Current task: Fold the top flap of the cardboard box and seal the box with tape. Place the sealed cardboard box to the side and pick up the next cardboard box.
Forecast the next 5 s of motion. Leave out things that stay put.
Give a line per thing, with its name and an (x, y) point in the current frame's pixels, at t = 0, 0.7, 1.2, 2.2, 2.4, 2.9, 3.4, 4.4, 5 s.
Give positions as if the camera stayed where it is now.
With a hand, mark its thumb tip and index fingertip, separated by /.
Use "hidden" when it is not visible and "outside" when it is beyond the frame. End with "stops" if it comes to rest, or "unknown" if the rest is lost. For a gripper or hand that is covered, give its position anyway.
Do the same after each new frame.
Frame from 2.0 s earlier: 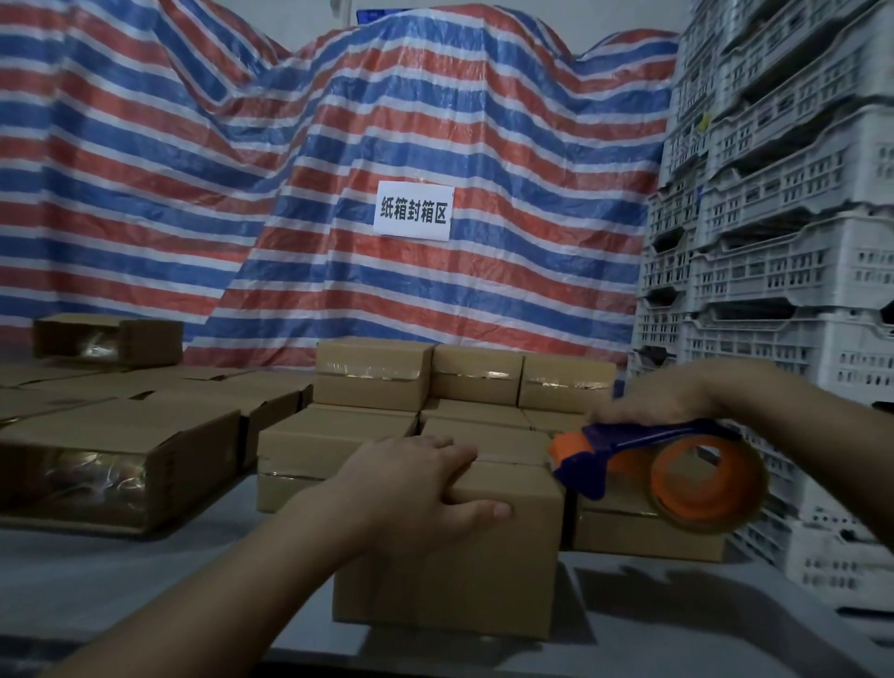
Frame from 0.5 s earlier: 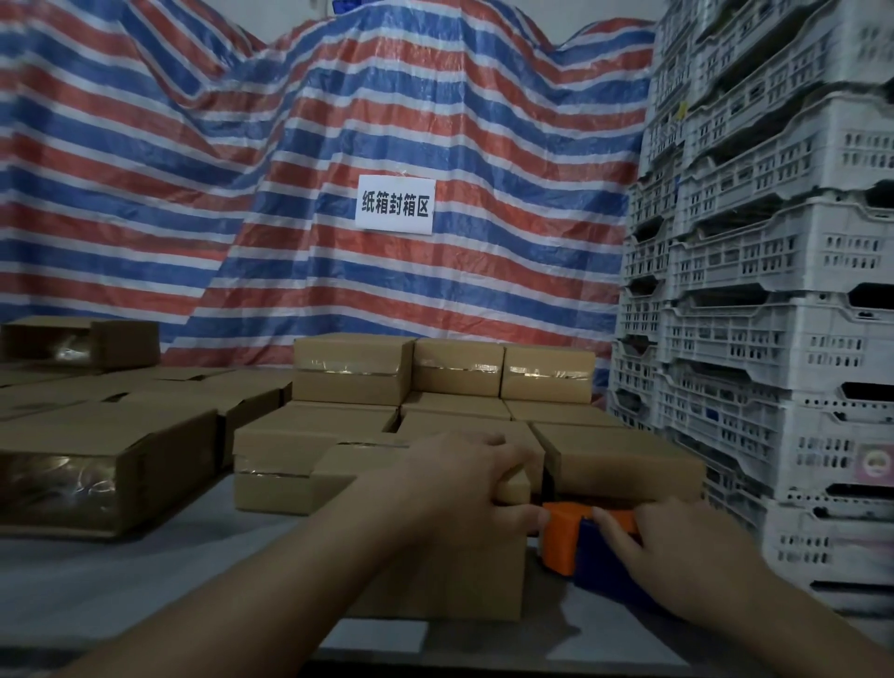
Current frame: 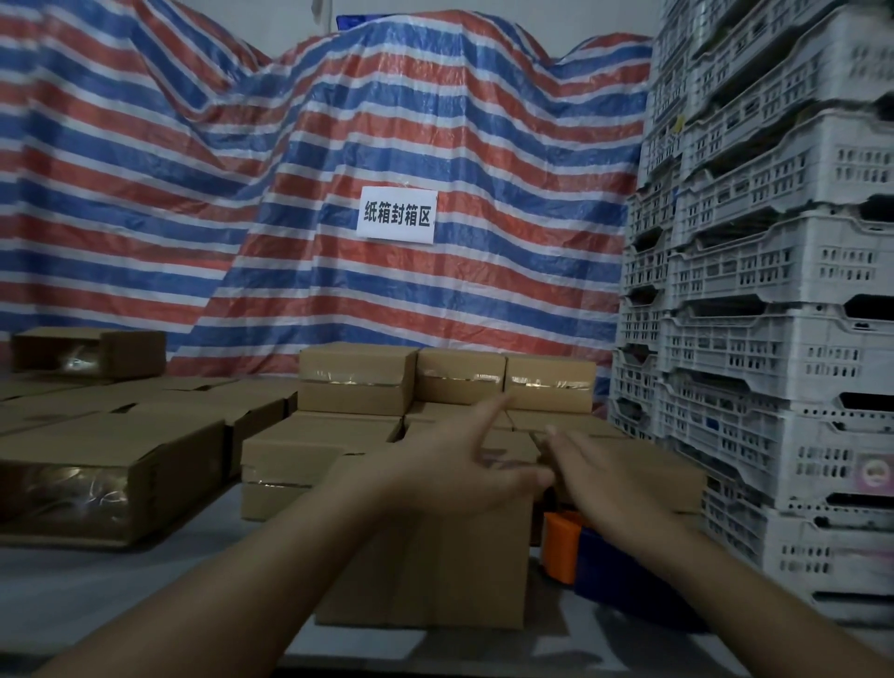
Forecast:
brown cardboard box: (426, 538) (428, 512) (500, 349) (464, 379) stops
brown cardboard box: (91, 352) (91, 352) (91, 352) (91, 352) (91, 352) (91, 352) (94, 355) (152, 280) (365, 305)
left hand: (548, 475)/(523, 382) (370, 445)/(371, 436) (462, 313)/(454, 323) (411, 310)/(402, 318) (356, 299)/(348, 314) (120, 323)/(115, 314) (58, 339)/(56, 338) (69, 225)/(40, 227) (283, 207)/(298, 219)
right hand: (548, 417)/(520, 444) (479, 491)/(517, 425) (529, 308)/(528, 333) (484, 312)/(484, 317) (400, 288)/(397, 292) (197, 297)/(208, 308) (83, 343)/(107, 332) (191, 229)/(194, 242) (422, 221)/(419, 235)

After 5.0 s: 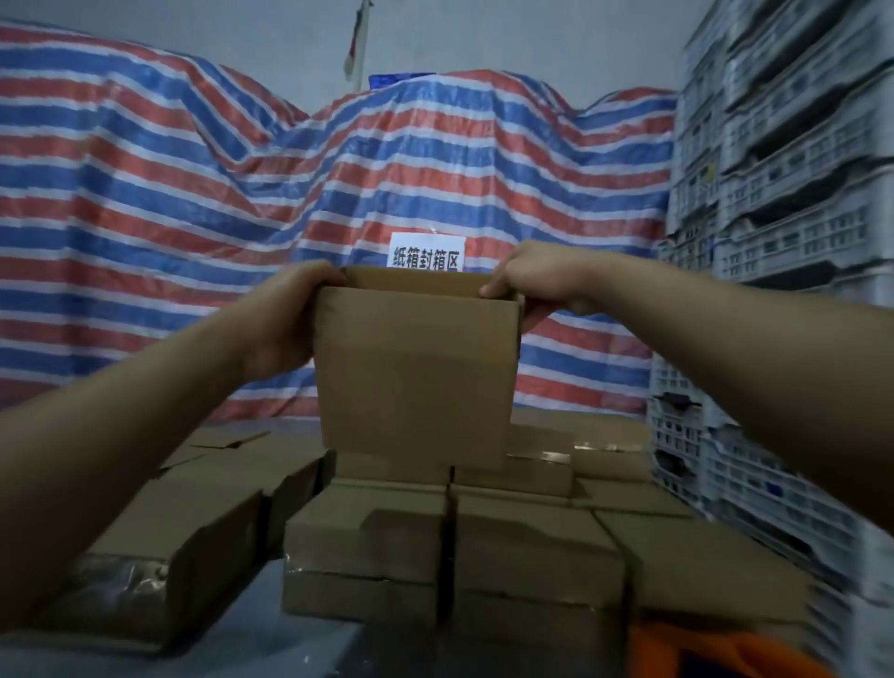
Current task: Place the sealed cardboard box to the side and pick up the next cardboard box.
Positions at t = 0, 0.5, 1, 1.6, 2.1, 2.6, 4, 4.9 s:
brown cardboard box: (416, 370) (493, 520) (499, 605) (500, 608) (502, 609) (505, 609) (506, 611) (504, 622)
left hand: (351, 282)/(366, 295) (433, 413)/(458, 429) (428, 500)/(463, 527) (401, 483)/(457, 510) (418, 508)/(459, 529) (449, 529)/(450, 521) (439, 516)/(474, 536) (438, 543)/(432, 508)
right hand: (487, 290)/(484, 305) (574, 423)/(572, 436) (568, 509)/(567, 512) (587, 499)/(550, 521) (568, 494)/(563, 477) (542, 529)/(539, 500) (604, 532)/(573, 550) (583, 559)/(580, 526)

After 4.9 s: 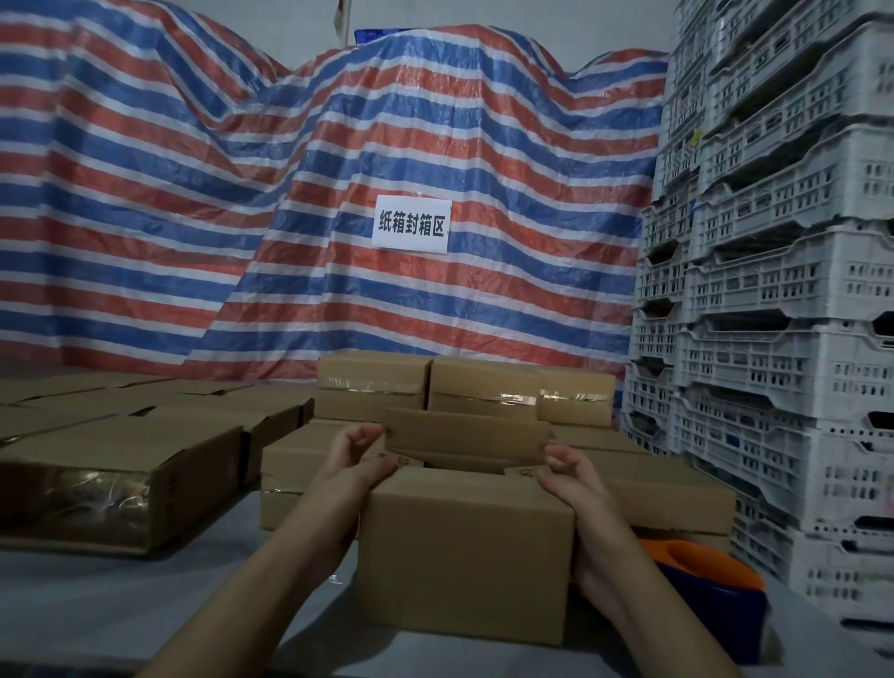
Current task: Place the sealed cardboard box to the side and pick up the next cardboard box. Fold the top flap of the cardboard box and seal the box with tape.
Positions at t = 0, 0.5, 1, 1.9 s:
orange and blue tape dispenser: (698, 594) (698, 594) (698, 594) (661, 588)
brown cardboard box: (465, 538) (466, 547) (465, 552) (458, 556)
left hand: (398, 457)/(395, 427) (392, 455)/(404, 438) (475, 439)/(462, 410) (521, 507)/(499, 449)
right hand: (531, 472)/(531, 446) (531, 469)/(517, 435) (536, 469)/(505, 469) (609, 550)/(659, 579)

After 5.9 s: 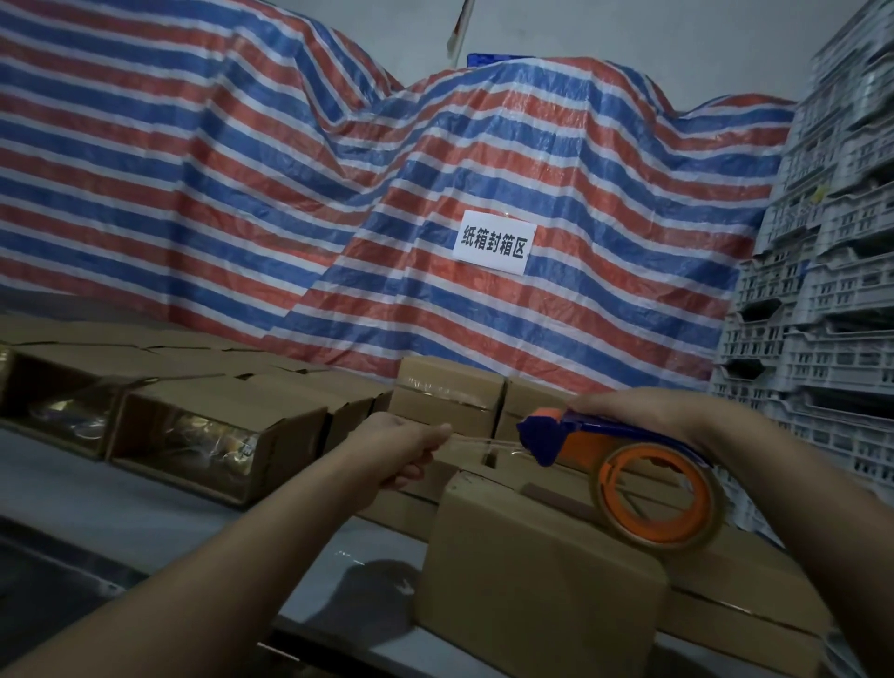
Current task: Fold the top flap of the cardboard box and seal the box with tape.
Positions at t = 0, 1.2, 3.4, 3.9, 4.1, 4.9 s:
orange and blue tape dispenser: (624, 475) (600, 481) (799, 575) (798, 587) (814, 590) (794, 595)
brown cardboard box: (541, 580) (537, 575) (544, 601) (548, 600) (545, 599) (541, 598)
left hand: (450, 429)/(439, 449) (427, 458)/(427, 493) (578, 550)/(551, 488) (713, 622)/(640, 543) (701, 619)/(629, 528) (699, 621)/(673, 523)
right hand: (561, 398)/(565, 417) (526, 416)/(550, 441) (670, 483)/(737, 530) (670, 488)/(723, 531) (692, 481)/(741, 531) (673, 510)/(751, 500)

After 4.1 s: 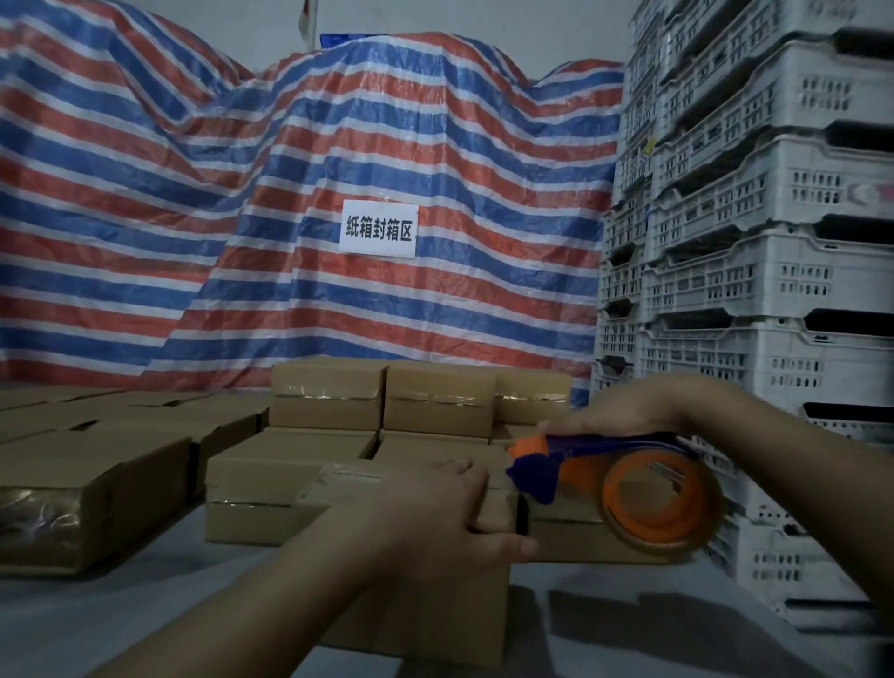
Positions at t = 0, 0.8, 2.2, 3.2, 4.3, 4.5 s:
orange and blue tape dispenser: (619, 492) (591, 498) (614, 568) stops
brown cardboard box: (412, 570) (404, 569) (404, 566) (399, 561) (562, 389) (546, 404)
left hand: (534, 545)/(489, 480) (534, 548)/(520, 465) (532, 545)/(518, 471) (342, 562)/(334, 483) (557, 357)/(515, 360) (529, 358)/(495, 374)
right hand: (531, 422)/(579, 456) (516, 453)/(570, 427) (562, 404)/(532, 415) (421, 581)/(484, 472) (589, 353)/(593, 375) (574, 371)/(576, 389)

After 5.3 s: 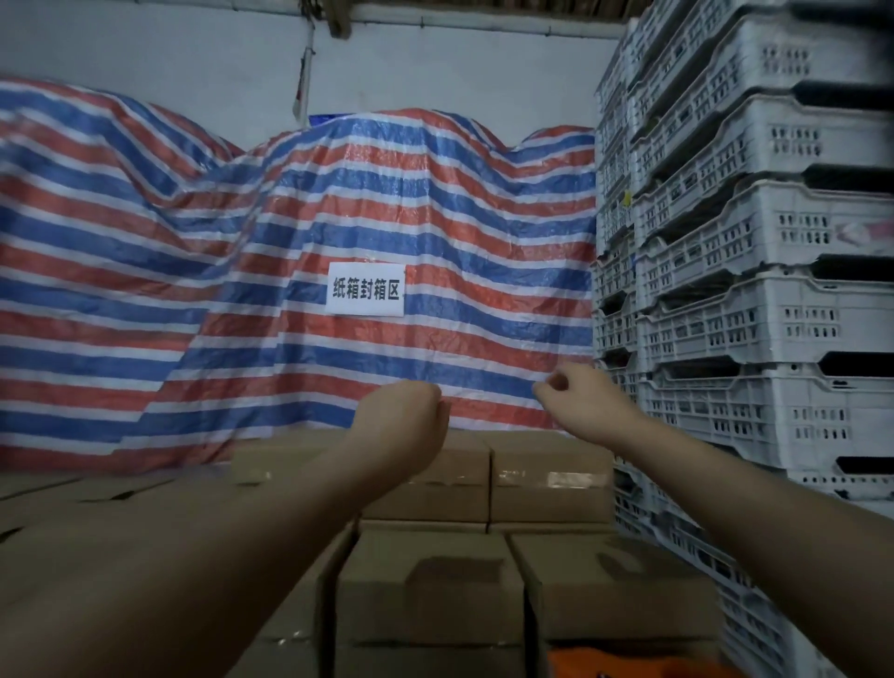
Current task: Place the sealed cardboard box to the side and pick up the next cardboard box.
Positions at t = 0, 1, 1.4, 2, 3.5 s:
brown cardboard box: outside outside outside outside (129, 575)
left hand: (443, 392)/(431, 421) outside outside outside outside
right hand: (533, 381)/(547, 399) (195, 364)/(209, 394) (8, 463)/(10, 496) outside (200, 445)/(198, 469)

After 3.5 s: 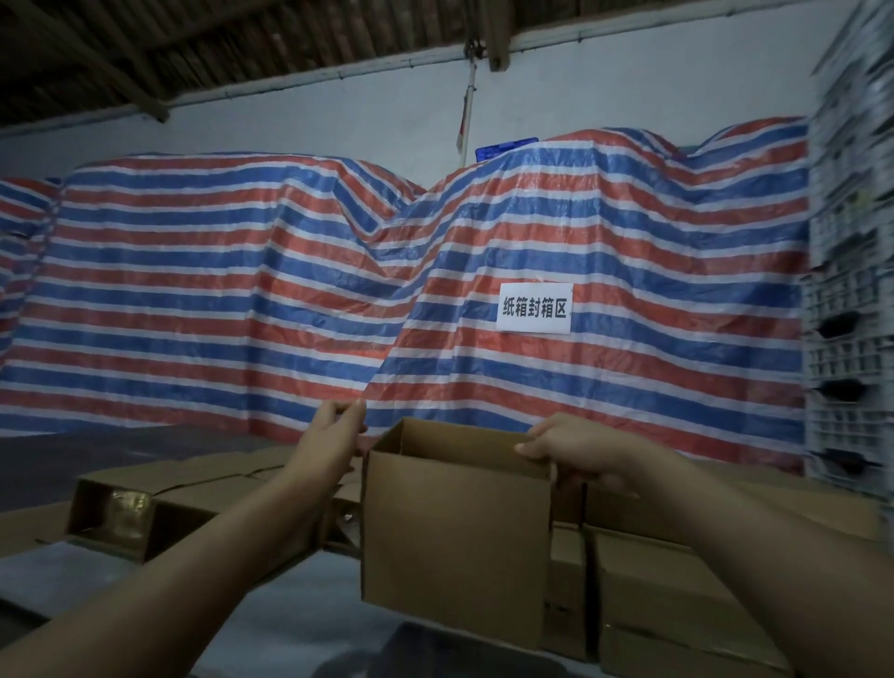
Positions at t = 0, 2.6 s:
brown cardboard box: (458, 531) (642, 642)
left hand: (366, 398)/(369, 407) (559, 562)/(538, 524)
right hand: (515, 446)/(516, 464) (651, 546)/(632, 518)

